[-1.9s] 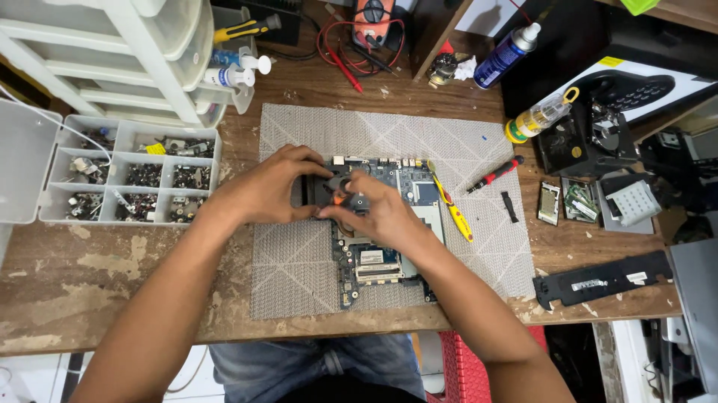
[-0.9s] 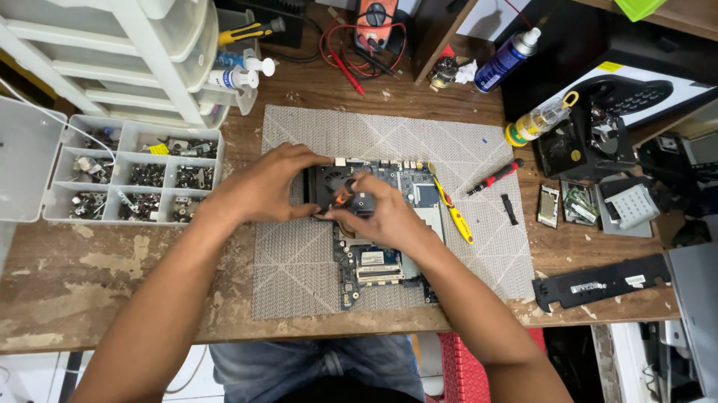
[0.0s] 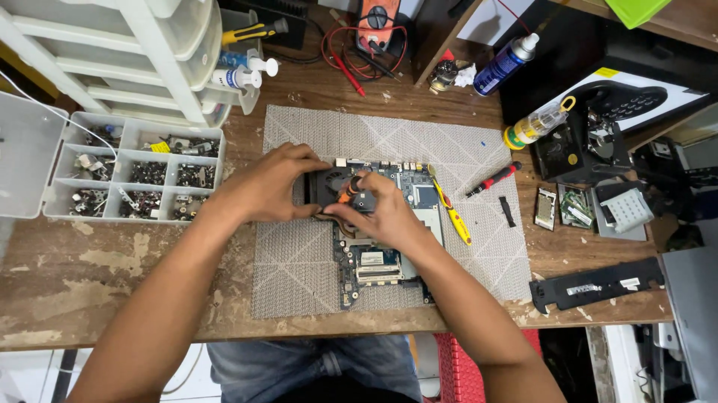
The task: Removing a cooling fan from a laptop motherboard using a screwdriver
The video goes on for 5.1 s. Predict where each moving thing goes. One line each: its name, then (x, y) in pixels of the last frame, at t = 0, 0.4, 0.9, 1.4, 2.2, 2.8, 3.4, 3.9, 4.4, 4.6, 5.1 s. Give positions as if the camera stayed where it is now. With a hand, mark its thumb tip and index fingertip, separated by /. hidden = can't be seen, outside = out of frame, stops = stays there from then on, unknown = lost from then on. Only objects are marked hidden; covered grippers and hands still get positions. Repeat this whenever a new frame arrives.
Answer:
orange and black precision screwdriver: (348, 193) (345, 192) (342, 198) (344, 196) (358, 193) (378, 169) stops
left hand: (317, 214)/(325, 172) (314, 216)/(322, 174) (316, 213)/(323, 172) (318, 216)/(324, 173) (276, 190)/(283, 178) (322, 213)/(320, 171) (319, 220)/(326, 164) (319, 221)/(324, 169) (320, 222)/(323, 168) (321, 222)/(323, 169) (321, 219)/(319, 165)
right hand: (337, 206)/(357, 185) (332, 213)/(348, 185) (336, 214)/(352, 193) (326, 215)/(353, 192) (344, 204)/(379, 184) (367, 178)/(405, 145) (365, 182)/(401, 150) stops

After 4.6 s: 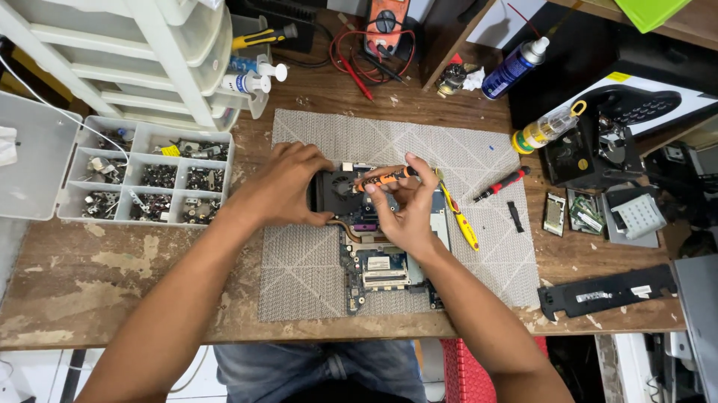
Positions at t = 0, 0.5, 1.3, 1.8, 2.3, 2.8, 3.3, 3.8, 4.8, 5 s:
orange and black precision screwdriver: (386, 178) (388, 179) (386, 178) (388, 178) (406, 168) (397, 173) (394, 172) (408, 156) (396, 139) (403, 135)
left hand: (328, 226)/(331, 173) (328, 223)/(327, 168) (265, 181)/(282, 167) (272, 182)/(271, 186) (342, 195)/(343, 178) (343, 194)/(343, 169) (342, 191)/(343, 168) (354, 211)/(351, 165) (352, 215)/(351, 169) (350, 214)/(354, 163)
right hand: (370, 188)/(405, 158) (373, 188)/(409, 157) (370, 189)/(407, 157) (373, 186)/(412, 156) (391, 174)/(442, 143) (380, 180)/(428, 149) (382, 183)/(424, 152) (395, 168)/(440, 136) (383, 153)/(416, 121) (387, 151)/(424, 116)

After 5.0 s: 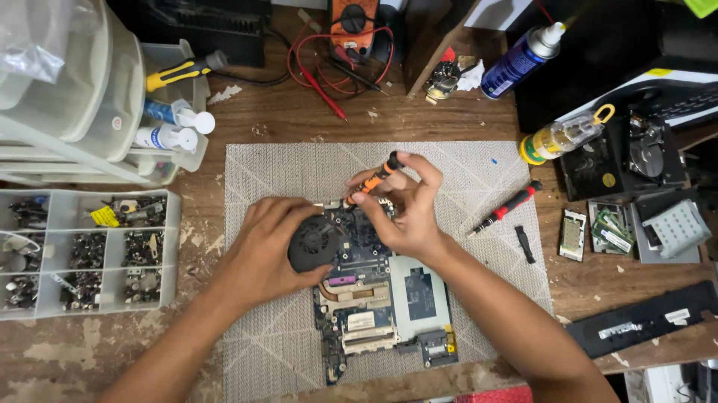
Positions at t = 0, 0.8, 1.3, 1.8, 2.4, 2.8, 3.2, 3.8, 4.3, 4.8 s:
orange and black precision screwdriver: (375, 180) (490, 214) (459, 188) (436, 293) (472, 253) (419, 241) (385, 235) (409, 217) (367, 251) (358, 258)
laptop motherboard with cooling fan: (376, 282) (374, 276) (365, 263) (328, 238) (310, 198) (315, 197) (310, 187) stops
left hand: (323, 269)/(321, 210) (328, 280)/(302, 256) (321, 259)/(303, 240) (329, 205)/(328, 185) (370, 212)/(392, 202) (340, 240)/(350, 229) (326, 277)/(342, 242) (328, 254)/(338, 246) stops
right hand: (357, 198)/(398, 156) (480, 218)/(521, 185) (450, 191)/(487, 158) (434, 296)/(447, 245) (468, 257)/(507, 208) (400, 254)/(451, 206) (374, 248)/(414, 207) (396, 233)/(440, 193) (354, 263)/(384, 232) (345, 268)/(368, 245)

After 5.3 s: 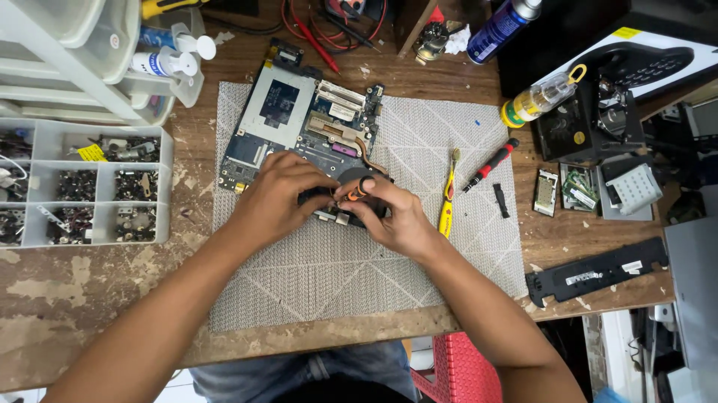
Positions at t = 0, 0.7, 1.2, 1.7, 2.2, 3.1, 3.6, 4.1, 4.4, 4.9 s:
right hand: (338, 206)/(360, 181) (335, 213)/(363, 190) (339, 209)/(364, 187) (341, 210)/(367, 188) (344, 213)/(371, 194) (341, 213)/(368, 195) (342, 212)/(369, 196) (342, 211)/(370, 193) (341, 215)/(367, 197) (337, 219)/(363, 200)

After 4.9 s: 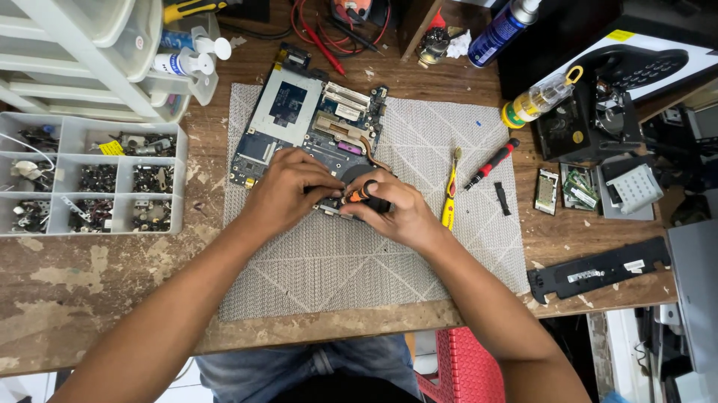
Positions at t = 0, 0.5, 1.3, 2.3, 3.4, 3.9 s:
right hand: (344, 210)/(370, 190) (349, 204)/(363, 182) (352, 201)/(364, 178) (344, 206)/(355, 188) (339, 207)/(368, 193) (346, 207)/(358, 179)

